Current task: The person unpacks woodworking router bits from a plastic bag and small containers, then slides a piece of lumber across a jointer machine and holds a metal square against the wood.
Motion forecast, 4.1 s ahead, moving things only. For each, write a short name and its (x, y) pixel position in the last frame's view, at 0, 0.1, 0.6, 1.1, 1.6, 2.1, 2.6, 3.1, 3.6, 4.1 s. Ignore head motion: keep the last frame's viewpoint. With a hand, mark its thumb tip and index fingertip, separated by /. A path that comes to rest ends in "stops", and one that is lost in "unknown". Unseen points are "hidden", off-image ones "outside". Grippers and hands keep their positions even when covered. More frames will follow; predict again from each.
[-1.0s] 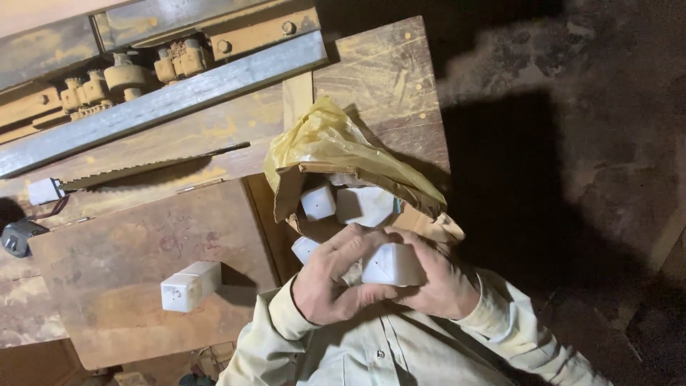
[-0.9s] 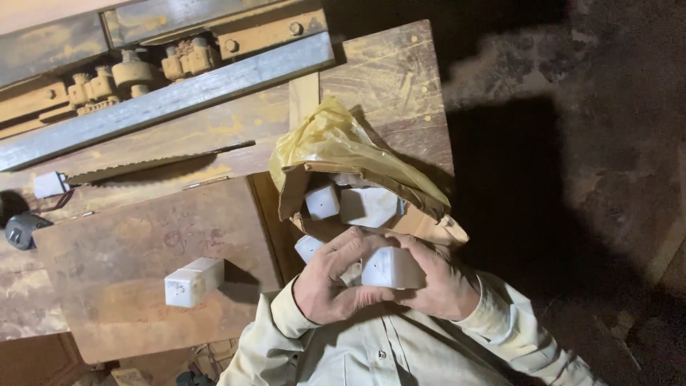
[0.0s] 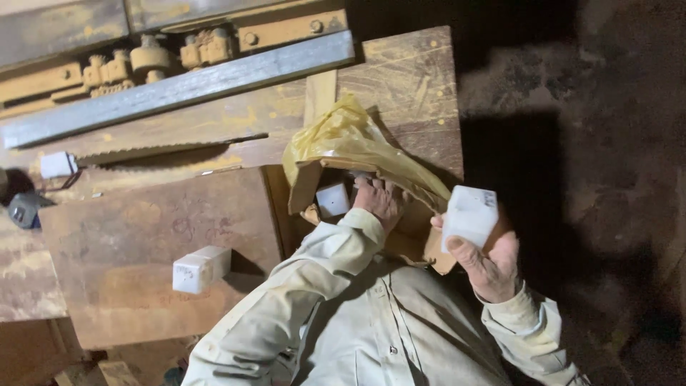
white rectangular plastic container: (469, 219) (467, 220) (453, 222) (451, 217) (458, 216) (430, 231) (420, 228) (410, 226) (402, 224) (402, 224)
blue and white flat packet: (382, 195) (381, 194) (378, 193) (369, 200) (357, 210) (359, 207) (373, 204) (363, 203) (301, 191) (306, 199)
small clear plastic bag of router bits: hidden hidden hidden hidden (366, 188) (368, 187) (381, 187) (366, 191) (371, 170) (384, 175)
left hand: (394, 196)/(400, 177) (390, 203)/(390, 193) (357, 205)/(371, 174) (385, 212)/(382, 213) (364, 198)/(360, 203) (360, 193)/(361, 191) (372, 193)/(374, 189) (364, 192)/(369, 184) (285, 182)/(300, 175) (288, 191)/(301, 182)
right hand: (447, 242)/(454, 204) (446, 243)/(456, 205) (439, 244)/(460, 196) (444, 241)/(469, 201) (448, 237)/(463, 196) (421, 251)/(432, 210) (404, 245)/(398, 229) (375, 202)/(374, 184) (379, 207)/(376, 203) (401, 185)/(391, 185)

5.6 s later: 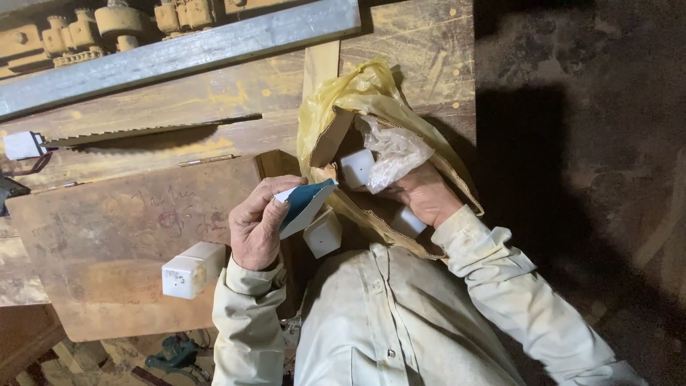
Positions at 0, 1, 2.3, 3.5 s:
blue and white flat packet: (303, 206) (388, 248) (373, 260) (376, 263)
small clear plastic bag of router bits: (394, 154) (380, 161) (380, 173) (396, 177)
left hand: (283, 198)/(296, 186) (380, 237)/(389, 229) (369, 248)/(372, 244) (366, 253)/(377, 240)
right hand: (384, 177)/(388, 167) (397, 170)/(381, 157) (381, 204)/(383, 187) (385, 196)/(389, 157)

